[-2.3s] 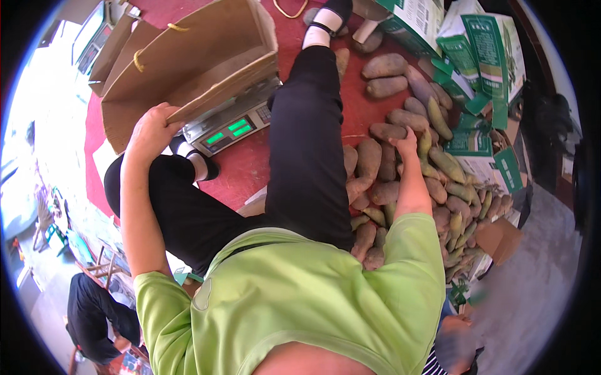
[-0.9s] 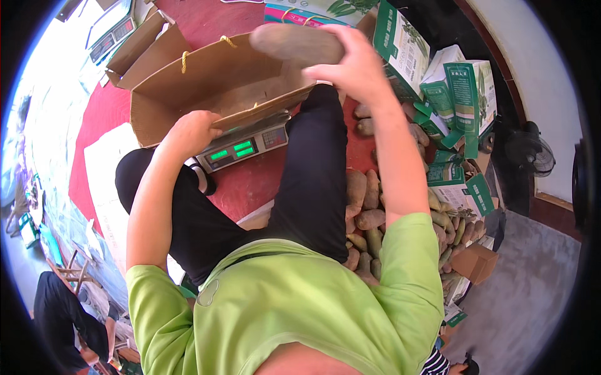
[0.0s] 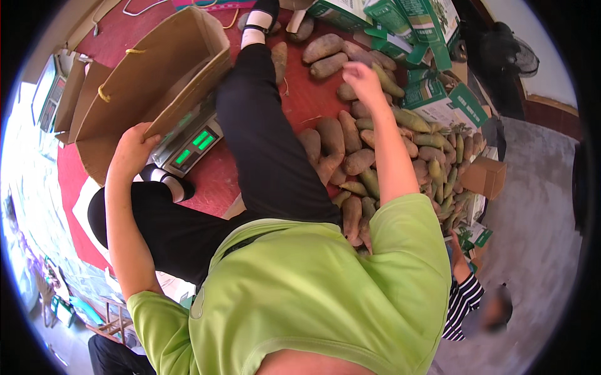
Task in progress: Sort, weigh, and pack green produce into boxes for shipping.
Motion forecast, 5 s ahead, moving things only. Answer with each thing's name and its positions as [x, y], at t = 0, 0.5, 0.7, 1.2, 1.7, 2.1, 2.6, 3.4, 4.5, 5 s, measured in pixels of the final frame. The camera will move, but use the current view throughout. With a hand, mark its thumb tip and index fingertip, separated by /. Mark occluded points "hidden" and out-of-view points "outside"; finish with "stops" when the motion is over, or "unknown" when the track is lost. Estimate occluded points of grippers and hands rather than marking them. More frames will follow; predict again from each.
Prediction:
tapered purple-brown radish: [359, 161] [359, 161] [359, 161] [358, 164] [349, 165] [302, 45] [155, 98] [169, 112] stops
left hand: [157, 139]/[157, 129] [153, 136]/[153, 130] [151, 137]/[152, 130] [157, 138]/[156, 130] [158, 143]/[158, 131] [158, 144]/[158, 130] [158, 143]/[160, 132] [153, 143]/[154, 127] [154, 144]/[155, 130] [156, 150]/[152, 143]
right hand: [344, 75]/[344, 66] [365, 163]/[371, 160] [363, 161]/[364, 168] [359, 154]/[357, 161] [356, 169]/[355, 166] [323, 76]/[325, 32] [152, 108]/[146, 81] [336, 86]/[336, 77] [362, 143]/[363, 130] [360, 149]/[363, 142]

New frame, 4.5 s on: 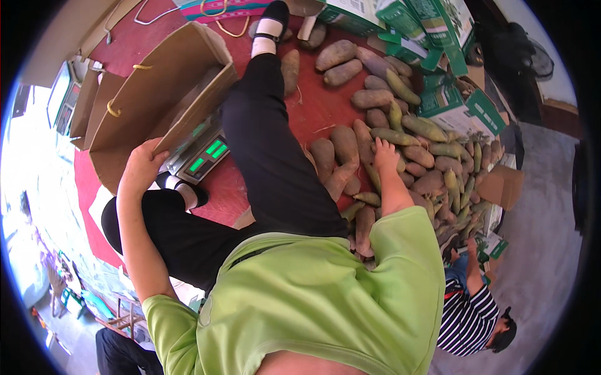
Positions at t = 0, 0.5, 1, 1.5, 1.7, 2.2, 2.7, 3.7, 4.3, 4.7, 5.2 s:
yellow-green radish: hidden hidden [390, 137] [257, 15] [167, 69] [164, 120] stops
long reddish-brown radish: [410, 198] [410, 198] [410, 198] [410, 198] [410, 198] [410, 198] [410, 198] [410, 198] [402, 192] [397, 176] [335, 36]
left hand: [166, 155]/[167, 141] [167, 161]/[164, 153] [159, 168]/[157, 163] [155, 164]/[159, 162] [154, 165]/[160, 158] [152, 163]/[155, 152] [155, 164]/[155, 155] [156, 157]/[156, 151] [162, 160]/[161, 150] [164, 164]/[162, 155] [161, 165]/[159, 156]
right hand: [377, 153]/[379, 139] [375, 160]/[378, 152] [389, 146]/[400, 131] [271, 19]/outside [159, 75]/[159, 40] [235, 52]/[235, 39] [346, 172]/[347, 168] [414, 206]/[432, 202] [400, 200]/[418, 195] [397, 186]/[410, 173] [349, 65]/[369, 26]

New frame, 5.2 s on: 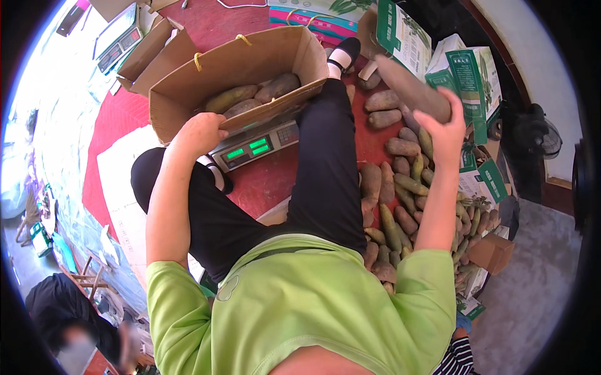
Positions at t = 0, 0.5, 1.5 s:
long reddish-brown radish: [413, 89] [272, 81] hidden
left hand: [224, 134]/[222, 125] [224, 128]/[219, 122] [217, 122]/[217, 116]
right hand: [419, 114]/[438, 91] [363, 71]/[369, 49] [389, 246]/[392, 241]

